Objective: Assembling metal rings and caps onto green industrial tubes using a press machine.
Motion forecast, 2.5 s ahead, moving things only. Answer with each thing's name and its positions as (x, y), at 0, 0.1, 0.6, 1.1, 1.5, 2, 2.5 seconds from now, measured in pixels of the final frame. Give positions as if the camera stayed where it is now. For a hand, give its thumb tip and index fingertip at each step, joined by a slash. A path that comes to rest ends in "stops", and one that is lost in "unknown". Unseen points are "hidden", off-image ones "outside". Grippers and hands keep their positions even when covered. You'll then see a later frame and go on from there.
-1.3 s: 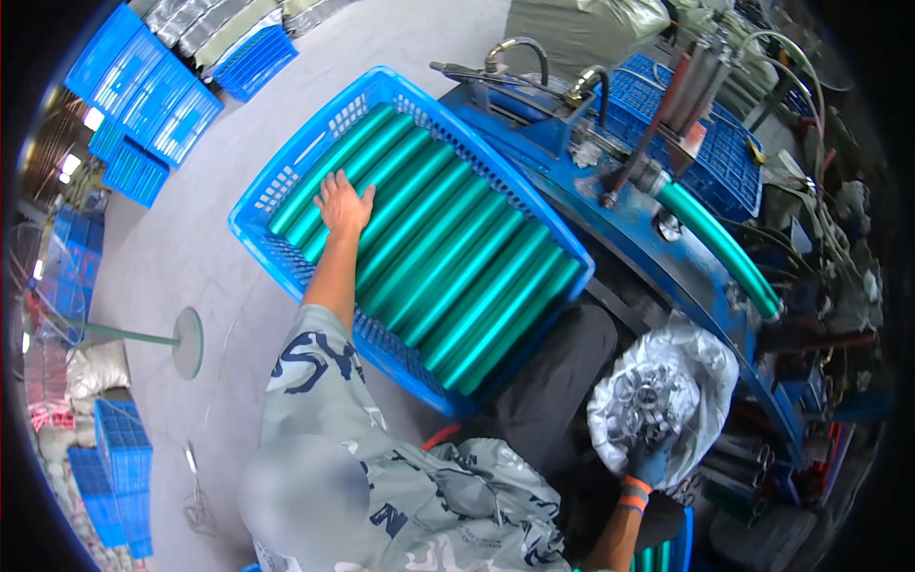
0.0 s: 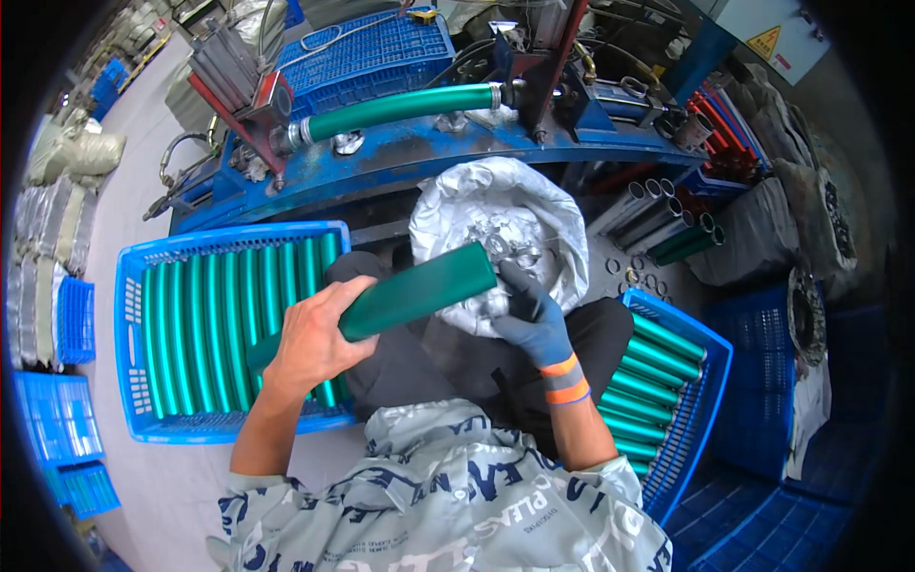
green metal tube: (379, 307) (372, 319) (375, 326) (366, 263) (334, 312) (371, 298) (371, 296)
silver metal ring: (495, 303) (510, 306) (505, 306) (399, 193) (201, 272) (228, 308) (243, 301)
silver metal ring: hidden hidden hidden hidden (528, 262) (502, 288) (491, 291)
left hand: (377, 336)/(371, 281) (370, 340)/(374, 289) (372, 346)/(389, 300) (369, 328)/(344, 278) (284, 302)/(310, 282) (318, 301)/(342, 287) (316, 301)/(336, 277)
right hand: (505, 323)/(504, 264) (496, 334)/(509, 266) (507, 327)/(507, 275) (536, 245)/(540, 231) (548, 266)/(530, 253) (504, 310)/(506, 269) (489, 330)/(513, 248)

